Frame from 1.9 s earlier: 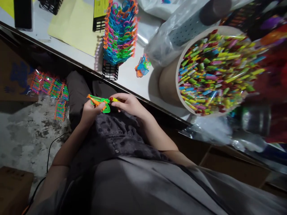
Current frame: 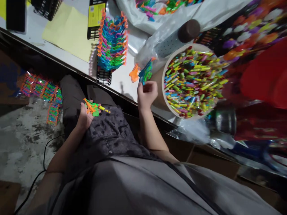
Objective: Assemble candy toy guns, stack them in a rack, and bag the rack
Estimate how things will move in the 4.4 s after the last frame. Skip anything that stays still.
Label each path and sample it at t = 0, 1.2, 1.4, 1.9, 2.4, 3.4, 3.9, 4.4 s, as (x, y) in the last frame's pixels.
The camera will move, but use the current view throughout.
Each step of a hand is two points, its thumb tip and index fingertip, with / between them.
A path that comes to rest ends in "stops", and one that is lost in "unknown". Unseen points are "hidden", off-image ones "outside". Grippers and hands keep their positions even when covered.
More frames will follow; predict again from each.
green toy gun: (93, 108) (93, 110) (93, 110) (95, 111) (97, 110) (89, 109) (82, 110) (86, 105)
blue toy gun: (146, 72) (95, 107) (94, 107) (96, 108) (98, 108) (90, 106) (81, 106) (88, 106)
yellow candy stick: (104, 109) (105, 112) (106, 110) (106, 112) (107, 111) (101, 104) (94, 108) (98, 113)
yellow candy stick: hidden (106, 106) (109, 104) (107, 104) (108, 106) (99, 99) (95, 103) (101, 112)
left hand: (83, 100)/(92, 102) (96, 106)/(94, 102) (96, 107)/(94, 102) (97, 107)/(96, 103) (100, 106)/(98, 103) (88, 102)/(91, 100) (84, 105)/(78, 100) (91, 106)/(87, 101)
right hand: (138, 84)/(140, 87) (105, 110)/(104, 103) (103, 107)/(104, 101) (102, 108)/(105, 103) (104, 109)/(107, 107) (163, 87)/(163, 83) (173, 86)/(172, 84) (142, 79)/(140, 76)

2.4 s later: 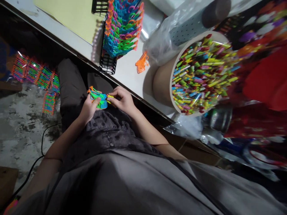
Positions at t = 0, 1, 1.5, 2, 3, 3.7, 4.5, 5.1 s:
green toy gun: (98, 100) (89, 99) (81, 99) (87, 94) (95, 95) (94, 99) (93, 95) (74, 41)
blue toy gun: (100, 99) (92, 95) (81, 95) (89, 95) (99, 100) (98, 101) (95, 100) (77, 44)
orange toy gun: (142, 63) (142, 63) (142, 63) (142, 63) (108, 92) (106, 96) (103, 93) (144, 58)
yellow candy stick: (109, 103) (104, 94) (95, 98) (99, 104) (106, 111) (104, 109) (100, 107) (87, 53)
yellow candy stick: (110, 97) (102, 88) (96, 93) (104, 103) (110, 110) (108, 108) (105, 106) (88, 47)
pink candy stick: hidden hidden hidden (154, 64) (124, 103) (117, 90) (114, 89) (140, 72)
left hand: (102, 96)/(99, 93) (89, 91)/(92, 89) (84, 94)/(78, 87) (93, 96)/(88, 90) (101, 99)/(99, 94) (100, 102)/(99, 98) (99, 98)/(97, 92) (75, 33)/(75, 35)
right hand: (107, 100)/(110, 98) (170, 79)/(170, 75) (181, 79)/(180, 77) (149, 69)/(147, 66) (116, 98)/(111, 97) (114, 87)/(115, 87) (111, 93)/(111, 90) (140, 70)/(139, 69)

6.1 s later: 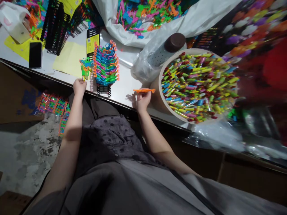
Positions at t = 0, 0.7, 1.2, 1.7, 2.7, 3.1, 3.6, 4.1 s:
green toy gun: (85, 69) (81, 109) (89, 101) (83, 101) (102, 87) (102, 86) (106, 85) (108, 83)
orange toy gun: (144, 91) (119, 86) (116, 85) (113, 84) (110, 85) (111, 85) (115, 85) (115, 84)
yellow candy stick: (83, 78) (77, 118) (82, 108) hidden hidden hidden hidden hidden
left hand: (86, 84)/(83, 81) (80, 116)/(76, 116) (84, 108)/(81, 106) (86, 104)/(82, 103) (98, 90)/(96, 89) (99, 88)/(98, 87) (102, 89)/(100, 88) (102, 89)/(102, 87)
right hand: (137, 91)/(140, 91) (110, 88)/(114, 87) (111, 89)/(113, 87) (110, 88)/(111, 86) (109, 89)/(111, 89) (109, 89)/(112, 89) (112, 88)/(112, 86) (111, 87)/(113, 86)

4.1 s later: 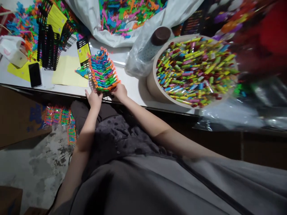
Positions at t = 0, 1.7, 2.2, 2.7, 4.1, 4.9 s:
green toy gun: (106, 88) (114, 90) stops
orange toy gun: (112, 87) (117, 92) stops
pink and green toy gun: hidden hidden hidden (115, 0) (99, 119) (100, 117)
left hand: (101, 94)/(101, 92) (79, 111)/(72, 107) (84, 108)/(79, 104) (83, 109)/(76, 104) (99, 120)/(97, 114) (99, 118)/(99, 114)
right hand: (109, 91)/(111, 89) (185, 63)/(188, 48) (98, 26)/(109, 22) (109, 1)/outside (104, 112)/(107, 112) (106, 112)/(107, 111)

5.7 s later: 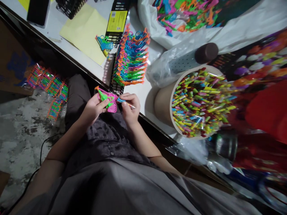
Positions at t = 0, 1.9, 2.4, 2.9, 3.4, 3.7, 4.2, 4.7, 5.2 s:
pink and green toy gun: (108, 100) (94, 48) stops
blue candy stick: (122, 101) (100, 54) stops
bunch of pink and blue toy guns: hidden hidden hidden hidden outside (116, 93) (135, 113) (133, 109) (128, 105)
yellow-green candy stick: hidden hidden hidden hidden hidden hidden (214, 92) (217, 86) (159, 108)
left hand: (111, 99)/(110, 95) (79, 80)/(70, 73) (72, 81)/(68, 75) (72, 80)/(68, 74) (74, 82)/(72, 75) (111, 112)/(106, 78) (139, 115)/(133, 107) (135, 112)/(130, 102) (131, 107)/(122, 98)
right hand: (122, 104)/(121, 100) (182, 96)/(177, 100) outside (162, 2)/(167, 14) outside (127, 100)/(129, 101) (196, 95)/(193, 97) (191, 86)/(196, 71) (172, 96)/(150, 84)

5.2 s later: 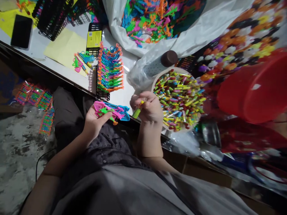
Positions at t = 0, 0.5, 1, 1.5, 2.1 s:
bunch of pink and blue toy guns: (111, 112) (100, 115) (84, 117) (89, 117) (90, 117)
yellow-green candy stick: (138, 110) (123, 103) (99, 109) (103, 111) (104, 115)
left hand: (113, 113)/(105, 106) (102, 113)/(98, 108) (84, 115)/(79, 115) (90, 115)/(85, 114) (91, 115)/(86, 114)
right hand: (143, 100)/(128, 91) (127, 106)/(121, 102) (98, 112)/(95, 108) (103, 113)/(99, 107) (106, 120)/(99, 113)

